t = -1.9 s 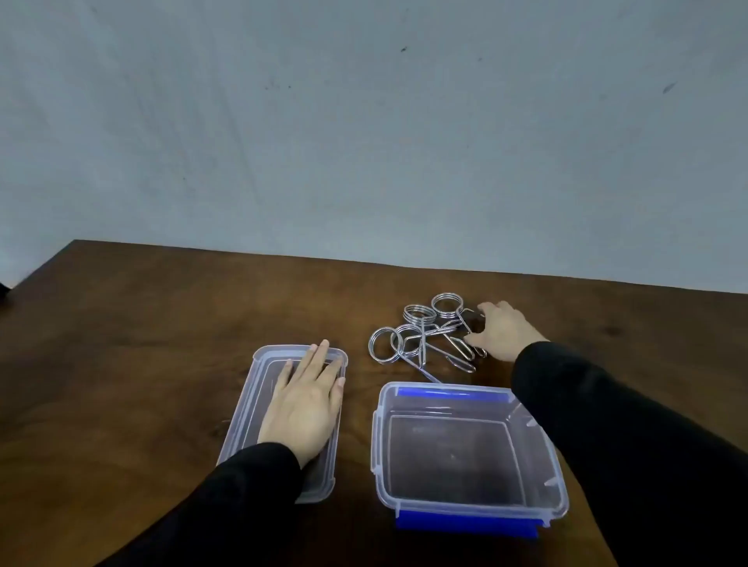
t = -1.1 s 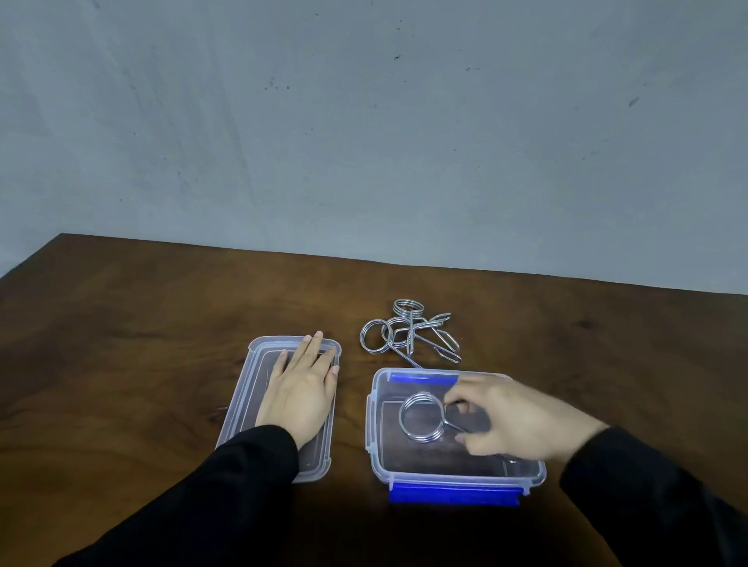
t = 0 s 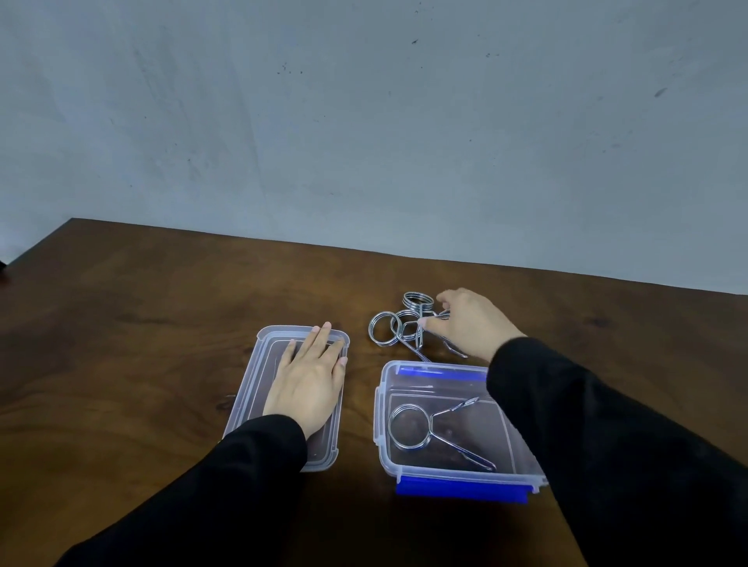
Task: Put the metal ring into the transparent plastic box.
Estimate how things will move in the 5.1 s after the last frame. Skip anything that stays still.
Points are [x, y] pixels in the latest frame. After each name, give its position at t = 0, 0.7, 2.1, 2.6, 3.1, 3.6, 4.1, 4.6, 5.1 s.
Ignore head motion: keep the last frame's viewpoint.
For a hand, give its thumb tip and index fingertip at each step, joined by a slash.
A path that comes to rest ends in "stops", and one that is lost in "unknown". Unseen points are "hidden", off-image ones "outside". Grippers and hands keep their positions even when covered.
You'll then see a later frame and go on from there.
metal spring ring clip: [423, 316] [424, 313] [464, 401] [459, 423] [463, 431] [462, 438] stops
metal spring ring clip: [421, 329] [421, 329] [421, 329] [421, 329] [421, 329] [421, 329] [415, 326] [432, 307] [438, 311]
metal spring ring clip: [396, 332] [396, 332] [396, 332] [396, 332] [396, 332] [396, 332] [396, 332] [423, 326] [430, 328]
right hand: [418, 320]/[437, 308] [417, 309]/[433, 291] [483, 394]/[470, 389] [488, 413]/[491, 414] [480, 420]/[489, 427] [418, 341]/[430, 316] [411, 345]/[418, 324] [432, 334]/[434, 328] [431, 334]/[450, 308]

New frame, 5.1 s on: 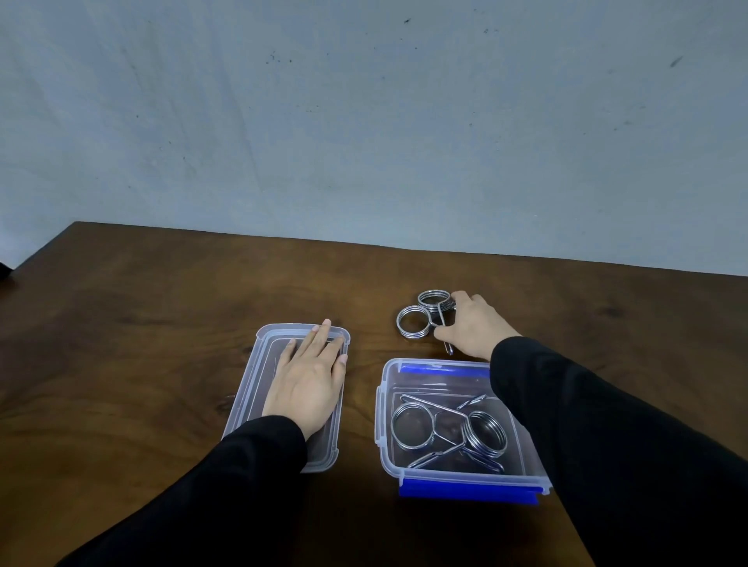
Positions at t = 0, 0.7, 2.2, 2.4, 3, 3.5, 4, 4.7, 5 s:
metal spring ring clip: [441, 305] [434, 420] stops
metal spring ring clip: [429, 324] [429, 324] [426, 306] [453, 280] [483, 389] [467, 409] [462, 425] stops
left hand: [341, 351]/[340, 334] [340, 353]/[341, 335] [339, 355]/[336, 348] [339, 355]/[337, 348] [340, 356]/[337, 351] [338, 356]/[336, 353] [339, 355]/[336, 352] [347, 396]/[340, 400] [324, 481]/[320, 471]
right hand: [433, 329]/[453, 302] [450, 436]/[428, 399] [404, 315]/[412, 290] [422, 249]/[450, 257] [509, 348]/[488, 376] [493, 378]/[478, 391] [487, 412]/[492, 428] [472, 422]/[477, 444] [456, 447]/[464, 463]

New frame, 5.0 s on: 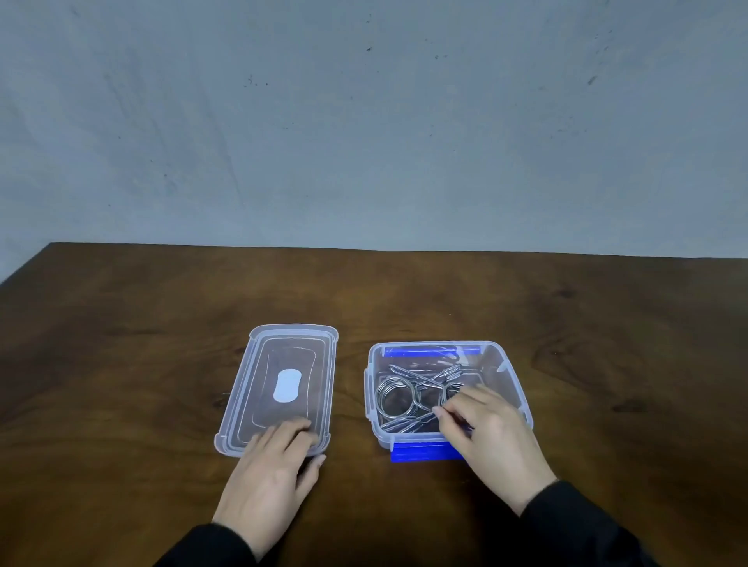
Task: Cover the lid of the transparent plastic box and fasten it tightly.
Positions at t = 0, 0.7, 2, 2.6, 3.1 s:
transparent plastic lid: [283, 387] [444, 355] [439, 389] stops
left hand: [324, 451]/[318, 450] [348, 281]/[369, 291] [387, 356]/[394, 352] [436, 491]/[436, 413] [444, 452]/[432, 409]
right hand: [437, 410]/[445, 424] [511, 336]/[503, 313] [503, 361]/[503, 335] [445, 337]/[460, 359] [442, 343]/[445, 341]

